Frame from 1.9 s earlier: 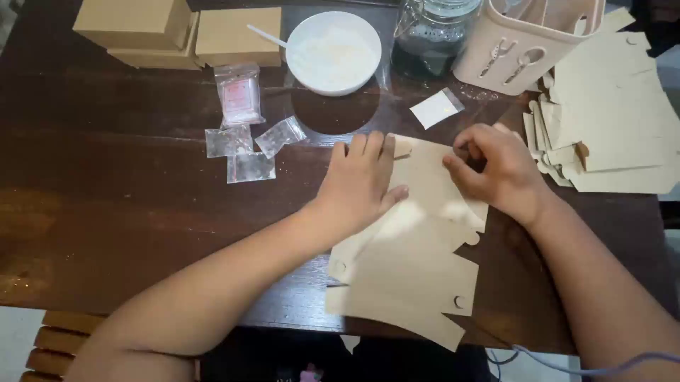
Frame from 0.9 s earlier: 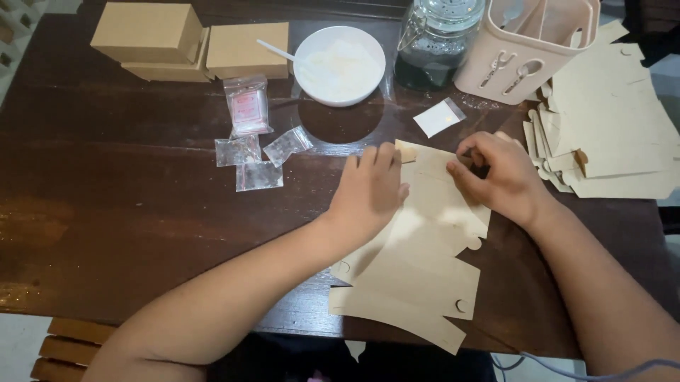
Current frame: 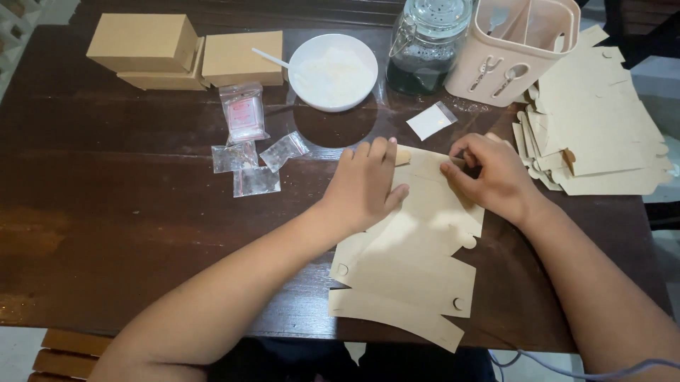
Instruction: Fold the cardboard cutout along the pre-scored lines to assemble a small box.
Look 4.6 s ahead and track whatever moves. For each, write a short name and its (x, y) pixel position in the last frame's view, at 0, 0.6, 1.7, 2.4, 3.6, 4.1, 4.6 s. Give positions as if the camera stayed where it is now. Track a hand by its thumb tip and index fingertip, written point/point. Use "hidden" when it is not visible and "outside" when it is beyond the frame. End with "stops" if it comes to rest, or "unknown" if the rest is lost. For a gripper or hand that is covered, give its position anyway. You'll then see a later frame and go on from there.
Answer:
left hand: (406, 186)/(389, 147) (415, 182)/(390, 164) (412, 201)/(389, 178) (402, 183)/(385, 154) (393, 181)/(387, 161) (395, 171)/(387, 166) (398, 171)/(394, 140)

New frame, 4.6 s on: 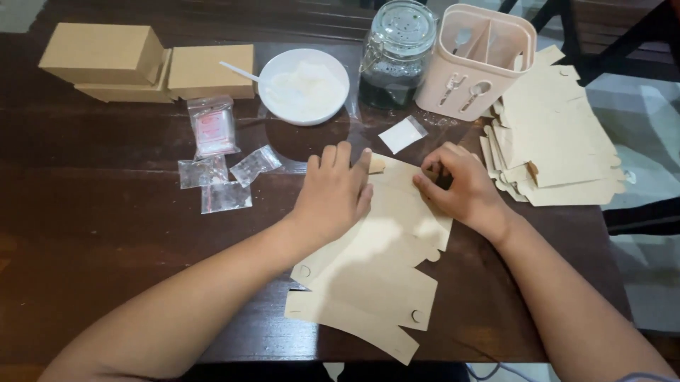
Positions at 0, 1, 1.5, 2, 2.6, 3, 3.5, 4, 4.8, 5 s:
left hand: (370, 185)/(366, 154) (367, 184)/(363, 167) (372, 184)/(365, 169) (372, 194)/(368, 172) (374, 188)/(366, 167) (371, 185)/(365, 158) (369, 186)/(365, 155) (368, 188)/(363, 155) (369, 186)/(365, 167) (369, 185)/(364, 158)

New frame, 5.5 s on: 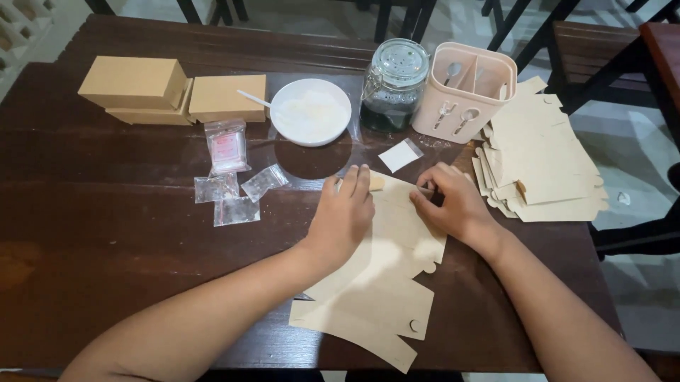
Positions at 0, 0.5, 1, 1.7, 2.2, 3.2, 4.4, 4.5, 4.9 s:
flat cardboard box cutout: (371, 267) (371, 268) (371, 268) (372, 267) (371, 274) (315, 255) (314, 236) stops
left hand: (366, 206)/(364, 191) (360, 205)/(360, 197) (361, 211)/(363, 194) (363, 190)/(364, 168) (362, 198)/(366, 192) (357, 203)/(355, 195) (378, 222)/(377, 205) (375, 213)/(375, 205) (378, 219)/(377, 207)
right hand: (410, 196)/(419, 187) (411, 196)/(420, 187) (412, 196)/(420, 187) (418, 197)/(423, 187) (429, 220)/(429, 208) (376, 259)/(377, 255) (369, 285)/(366, 277) (372, 289)/(371, 279) (386, 236)/(387, 227)

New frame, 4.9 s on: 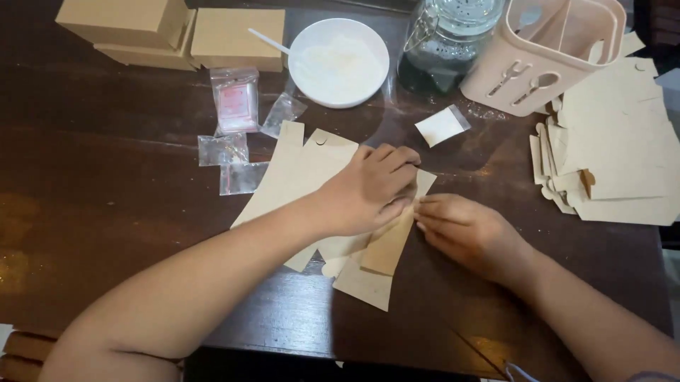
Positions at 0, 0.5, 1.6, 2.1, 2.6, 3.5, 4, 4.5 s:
right hand: (417, 226)/(420, 216) (421, 243)/(417, 237) (416, 243)/(414, 234) (406, 250)/(413, 243) (410, 245)/(415, 242) (404, 260)/(408, 252) (400, 265)/(405, 259) (401, 268)/(407, 261)

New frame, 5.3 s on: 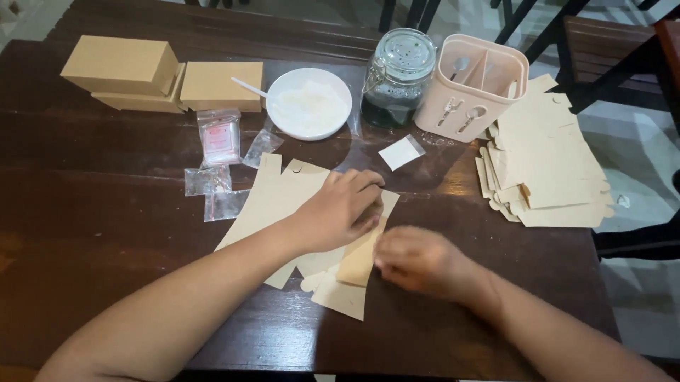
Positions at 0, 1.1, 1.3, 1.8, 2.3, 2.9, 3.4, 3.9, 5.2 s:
flat cardboard box cutout: (310, 231) (311, 232) (311, 232) (310, 231) (308, 231) (310, 230) (309, 231) (329, 246) (326, 249)
left hand: (377, 220)/(375, 206) (377, 222)/(376, 207) (377, 221)/(376, 206) (376, 222)/(376, 207) (375, 223)/(375, 206) (375, 207)/(377, 204) (373, 206)/(377, 202) (375, 239)/(373, 198) (379, 235)/(376, 186)
right hand: (376, 268)/(377, 259) (364, 284)/(372, 281) (376, 256)/(381, 256) (378, 247)/(385, 247) (372, 244)/(397, 222) (374, 242)/(404, 213) (375, 242)/(404, 207) (388, 212)/(418, 187) (379, 237)/(387, 201)

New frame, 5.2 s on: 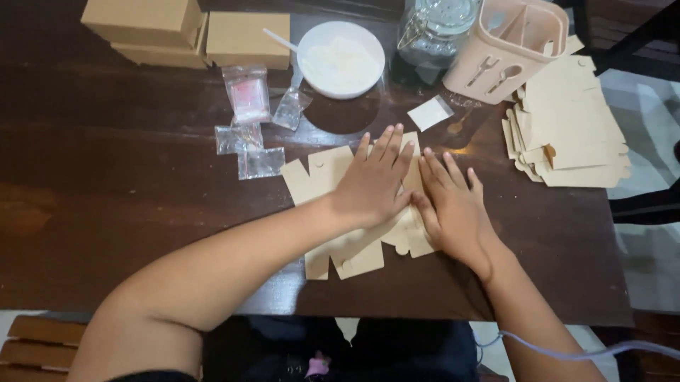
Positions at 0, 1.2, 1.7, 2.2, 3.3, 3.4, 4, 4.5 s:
left hand: (412, 192)/(410, 145) (414, 193)/(410, 146) (423, 230)/(434, 167) (422, 228)/(433, 166) (419, 234)/(429, 169) stops
right hand: (413, 194)/(419, 160) (404, 217)/(423, 163) (412, 264)/(435, 210) (408, 246)/(432, 190) (414, 254)/(429, 201) (414, 269)/(431, 216) (414, 244)/(431, 198) (409, 248)/(436, 200)

